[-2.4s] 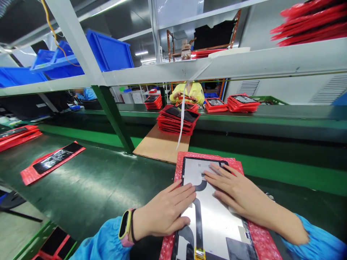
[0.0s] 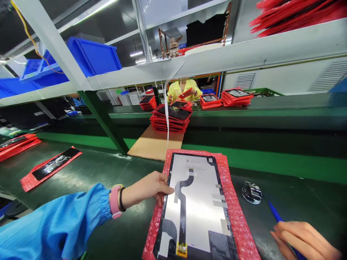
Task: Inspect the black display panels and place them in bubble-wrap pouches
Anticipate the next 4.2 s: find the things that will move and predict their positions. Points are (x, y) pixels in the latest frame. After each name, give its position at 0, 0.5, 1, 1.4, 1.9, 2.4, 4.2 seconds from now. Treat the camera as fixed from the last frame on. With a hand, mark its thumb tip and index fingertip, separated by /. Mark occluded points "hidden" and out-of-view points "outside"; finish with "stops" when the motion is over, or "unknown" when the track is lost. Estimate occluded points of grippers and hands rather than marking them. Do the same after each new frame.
black display panel: (196, 204) (188, 182) (194, 165) (191, 165) (187, 158) (193, 158) (214, 158)
blue pen: hidden (295, 234) (280, 213) (267, 207) (286, 194) (266, 195) (269, 191)
left hand: (177, 191)/(169, 192) (172, 159)/(174, 149) (174, 148)/(172, 135) (172, 150)/(169, 136) (165, 144)/(163, 132) (169, 151)/(167, 136) (199, 200)/(203, 208)

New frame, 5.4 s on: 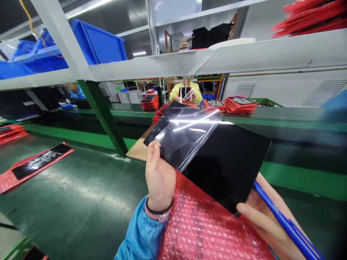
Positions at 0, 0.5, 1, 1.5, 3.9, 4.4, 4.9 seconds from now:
black display panel: (209, 153) (207, 153) (198, 174) (205, 174) (239, 184) (237, 174) (202, 172)
blue pen: hidden (307, 236) outside outside hidden hidden hidden
left hand: (156, 145)/(157, 144) (157, 144)/(158, 142) (153, 143)/(154, 145) (152, 149)/(154, 154) (191, 204)/(134, 170) (200, 205)/(184, 166) (181, 188)/(159, 138)

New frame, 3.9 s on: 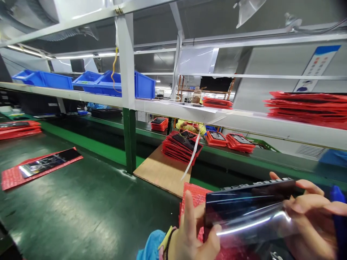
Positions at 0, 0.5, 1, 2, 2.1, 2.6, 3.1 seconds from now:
black display panel: (250, 215) (240, 205) (213, 197) (217, 214) (220, 217) (239, 243) outside
red bubble-wrap pouch: (198, 209) (198, 209) (198, 209) (198, 209) (198, 209) (198, 209) outside
blue pen: hidden hidden hidden (273, 183) (276, 184) (273, 206) (259, 230)
left hand: (214, 229)/(170, 192) (219, 232)/(209, 196) (208, 213)/(191, 170) (188, 173)/(189, 163) (188, 172)/(190, 164) (194, 176)/(197, 170) (188, 224)/(186, 218)

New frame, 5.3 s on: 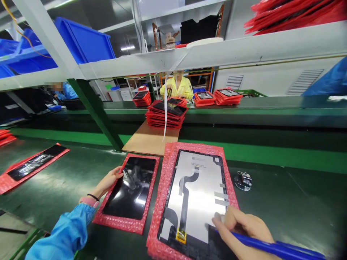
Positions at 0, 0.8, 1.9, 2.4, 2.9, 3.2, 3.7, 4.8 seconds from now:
black display panel: (198, 201) (203, 202) (205, 205) (207, 123) (224, 152) (220, 147) (211, 144) (184, 151)
blue pen: (271, 248) (280, 223) (288, 220) (334, 191) (295, 188) (279, 186) (273, 187) (270, 196)
right hand: (213, 217)/(236, 242) (241, 192)/(252, 215) (260, 186)/(242, 189) (311, 165)/(259, 143) unknown

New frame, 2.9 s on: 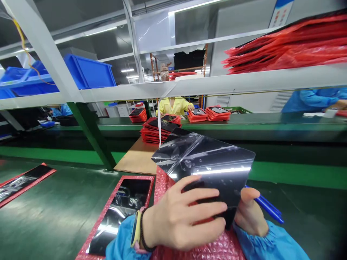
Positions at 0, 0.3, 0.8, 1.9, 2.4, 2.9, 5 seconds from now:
black display panel: (209, 173) (206, 168) (198, 165) (174, 171) (175, 181) (185, 189) (193, 189)
blue pen: (271, 208) (260, 207) (255, 208) (255, 218) (267, 210) (245, 216) hidden
left hand: (213, 224)/(237, 235) (178, 175)/(184, 177) (153, 155)/(154, 154) (134, 154)/(135, 153) (136, 154)/(137, 155) (143, 166)/(155, 166) (166, 241)/(165, 184)

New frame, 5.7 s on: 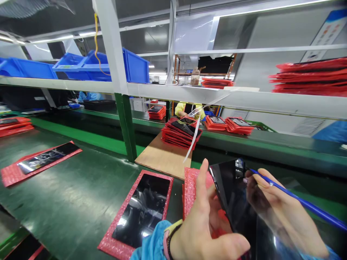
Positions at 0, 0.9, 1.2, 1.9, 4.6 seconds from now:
black display panel: (247, 213) (255, 214) (264, 220) (247, 240) (143, 205)
red bubble-wrap pouch: (203, 199) (203, 199) (203, 199) (203, 199) (140, 213)
blue pen: (298, 199) (301, 205) (311, 217) (333, 244) hidden
left hand: (251, 258)/(207, 162) (273, 255)/(274, 215) (250, 218)/(240, 173) (225, 197)/(208, 170) (140, 186)/(145, 175)
right hand: (259, 182)/(259, 170) (264, 193)/(260, 179) unknown

